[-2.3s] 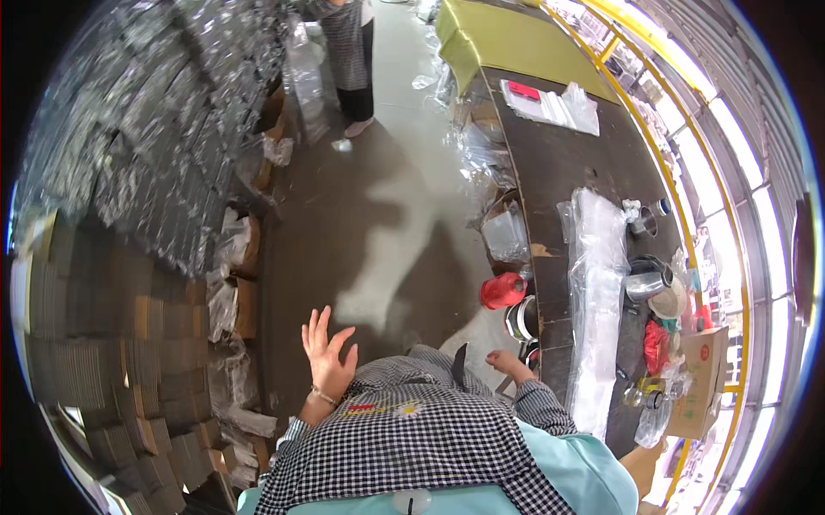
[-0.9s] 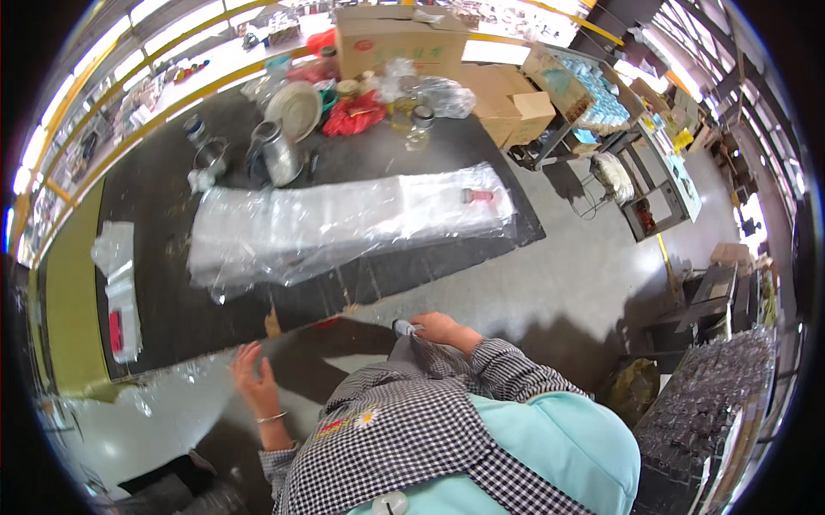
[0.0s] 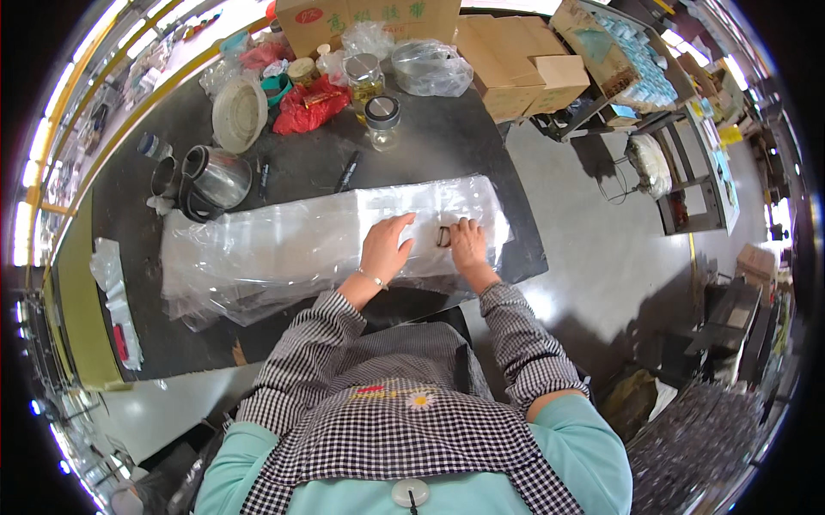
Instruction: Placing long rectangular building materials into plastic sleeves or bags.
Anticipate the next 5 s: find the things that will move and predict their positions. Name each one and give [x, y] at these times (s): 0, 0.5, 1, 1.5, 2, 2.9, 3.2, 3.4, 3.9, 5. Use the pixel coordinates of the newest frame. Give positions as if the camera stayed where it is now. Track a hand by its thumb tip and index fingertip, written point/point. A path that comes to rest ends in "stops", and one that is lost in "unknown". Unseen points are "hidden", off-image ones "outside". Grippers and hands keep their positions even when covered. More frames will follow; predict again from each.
small red tool with metal end: [449, 236] [535, 232] [526, 219] [521, 218] [515, 198] hidden hidden hidden hidden hidden
bunch of clear plastic sleeves: [329, 245] [329, 245] [329, 245] [342, 245] [341, 245] [230, 351] [308, 497] outside [559, 494] outside
left hand: [411, 240]/[412, 214] [442, 232]/[438, 187] [461, 220]/[462, 213] [466, 212]/[466, 210] [463, 228]/[464, 231] outside/[217, 507] outside outside outside outside
right hand: [454, 237]/[455, 229] [532, 246]/[539, 235] [523, 232]/[529, 222] [519, 230]/[524, 219] [511, 209]/[517, 200] [271, 481]/[211, 461] outside outside outside outside

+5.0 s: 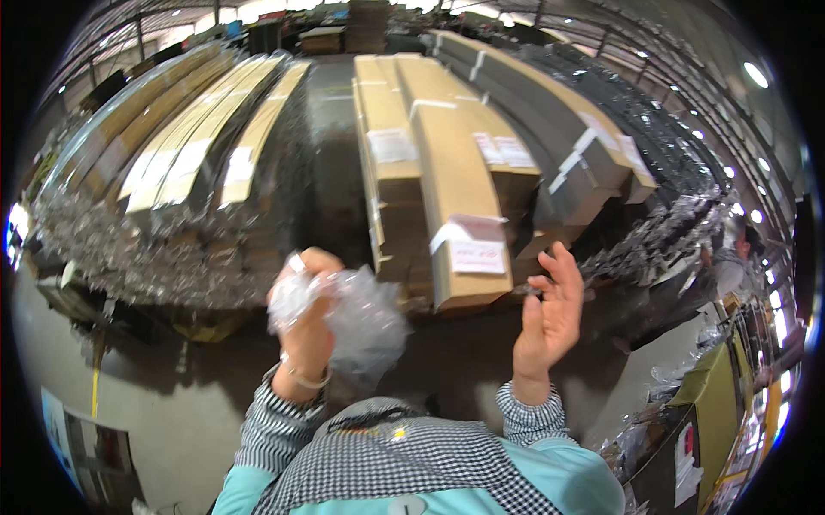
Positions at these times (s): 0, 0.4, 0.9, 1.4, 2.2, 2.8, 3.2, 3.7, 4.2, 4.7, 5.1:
bunch of clear plastic sleeves: [348, 319] [377, 376] [391, 366] [440, 378] [414, 353] [431, 305] [445, 300] [399, 322] [415, 327] [414, 374] [401, 357]
strapped bundle of long tan strips: [447, 157] [447, 157] [447, 157] [447, 157] [447, 157] [454, 128] [448, 128] [439, 146] [463, 158] [466, 178] [492, 171]
left hand: [334, 279]/[332, 282] [363, 368]/[341, 361] [359, 362]/[348, 353] [422, 380]/[417, 370] [404, 329]/[427, 316] [466, 282]/[467, 266] [464, 264]/[461, 243] [414, 261]/[413, 256] [429, 219]/[430, 214] [429, 275]/[427, 289] [421, 339]/[418, 311]
right hand: [520, 298]/[552, 254] [392, 360]/[398, 352] [441, 334]/[437, 331] [512, 328]/[503, 340] [496, 331]/[493, 322] [546, 257]/[542, 256] [523, 242]/[517, 248] [496, 256]/[496, 254] [513, 212]/[507, 209] [494, 279]/[484, 285] [469, 315]/[466, 307]

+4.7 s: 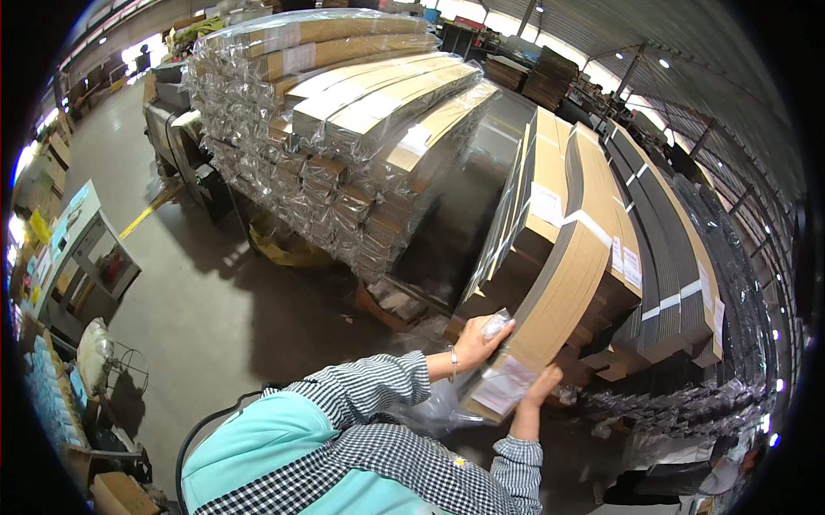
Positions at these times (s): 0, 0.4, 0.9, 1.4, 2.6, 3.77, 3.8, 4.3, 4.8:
bunch of clear plastic sleeves: [438, 397] [431, 378] [359, 363] [340, 351] [319, 321] [410, 263] [411, 260] [332, 204] [319, 177]
strapped bundle of long tan strips: [575, 264] [596, 270] [479, 384] [481, 297] [464, 239] hidden hidden hidden hidden
left hand: [511, 323]/[501, 333] [463, 372]/[476, 348] [426, 365]/[444, 329] [387, 328]/[389, 286] [436, 353]/[444, 350] [425, 256]/[429, 259] [430, 257]/[433, 261] [326, 180]/[315, 166] [327, 155]/[317, 128]
right hand: [551, 359]/[540, 360] [509, 379]/[509, 371] [487, 355]/[493, 347] [431, 338]/[436, 330] [461, 233]/[466, 232] [416, 248]/[426, 241] [420, 247]/[431, 240] [468, 127]/[461, 127] [489, 110]/[475, 114]

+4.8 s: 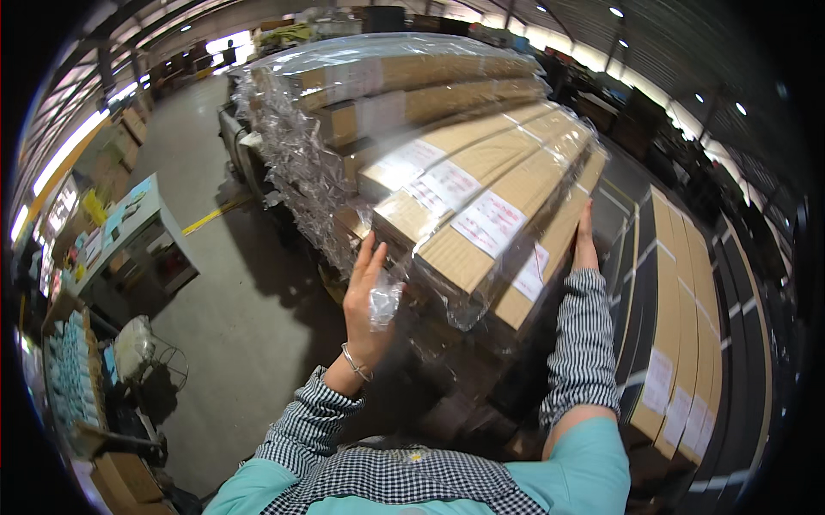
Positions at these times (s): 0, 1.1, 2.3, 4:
bunch of clear plastic sleeves: [387, 322] [325, 483] outside [491, 503]
strapped bundle of long tan strips: [665, 306] [632, 354] [635, 413] [641, 370]
left hand: [399, 287]/[385, 249] [327, 458]/[343, 452] outside/[481, 504] [572, 462]/[577, 451]
right hand: [588, 199]/[569, 197] [598, 448]/[633, 434] outside [618, 467]/[621, 460]

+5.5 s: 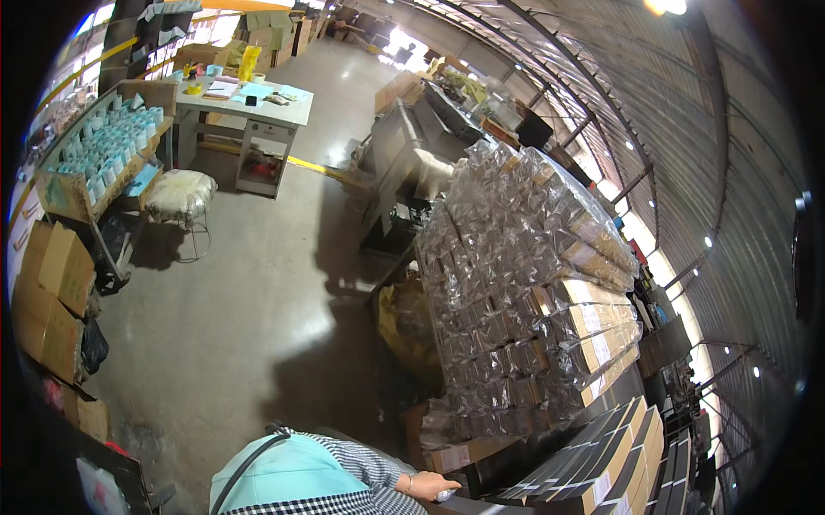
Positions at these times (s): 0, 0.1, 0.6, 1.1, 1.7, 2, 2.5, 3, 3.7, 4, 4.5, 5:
bunch of clear plastic sleeves: [438, 493] [410, 467] [497, 428] [420, 456] [426, 440] [428, 434] [432, 425] [510, 448] [512, 490] [501, 510] outside outside
strapped bundle of long tan strips: [470, 507] [481, 501] [500, 481] [580, 451] [567, 430] [561, 420] [551, 406] hidden hidden hidden hidden [547, 426]
strapped bundle of long tan strips: [619, 457] [619, 457] [619, 457] [619, 457] [619, 457] [619, 457] [619, 457] [620, 454] [603, 477] stops
left hand: [436, 495]/[462, 485] [451, 492]/[479, 476] [524, 417]/[534, 407] [434, 463]/[430, 470] [441, 456]/[441, 457] [456, 452]/[457, 454] [436, 439]/[444, 437] [526, 424]/[529, 432] [555, 456]/[555, 457] [547, 492]/[546, 488] [553, 501]/[556, 494] outside
right hand: [495, 514]/[499, 514] [490, 512]/[493, 513] [415, 488]/[432, 481] [582, 453]/[594, 463] [560, 407]/[560, 414] [545, 414]/[547, 421] [541, 413]/[551, 414] [573, 483]/[594, 485] [540, 500]/[539, 502] outside/[549, 514] outside outside

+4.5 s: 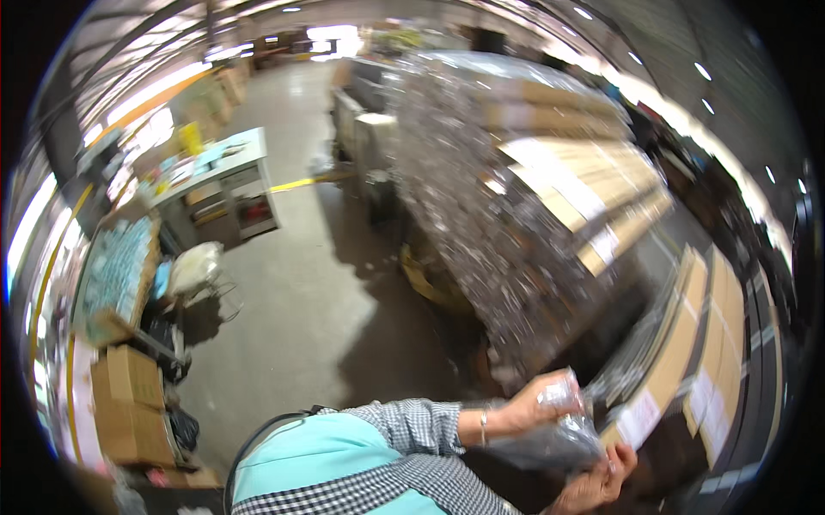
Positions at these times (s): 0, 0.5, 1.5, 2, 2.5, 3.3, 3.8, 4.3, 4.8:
bunch of clear plastic sleeves: [548, 435] [555, 466] [555, 430] [558, 410] [550, 433] [495, 430] [486, 411] [472, 390] [466, 357]
strapped bundle of long tan strips: [670, 350] [670, 350] [676, 345] [675, 340] [655, 372] [654, 394] [529, 427] [530, 403] [617, 328]
left hand: [579, 405]/[586, 394] [569, 431]/[566, 430] [613, 390]/[615, 390] [625, 378]/[627, 373] [600, 408]/[595, 417] [525, 436]/[548, 421] [499, 410]/[526, 388] [516, 367]/[526, 360] [493, 329]/[506, 317]
right hand: [612, 454]/[607, 456] [583, 500]/[582, 502] [637, 429]/[637, 427] [643, 419]/[643, 420] [627, 447]/[612, 455] [558, 457]/[558, 450] [546, 437]/[546, 436] [490, 428]/[530, 421] [546, 378]/[557, 377]

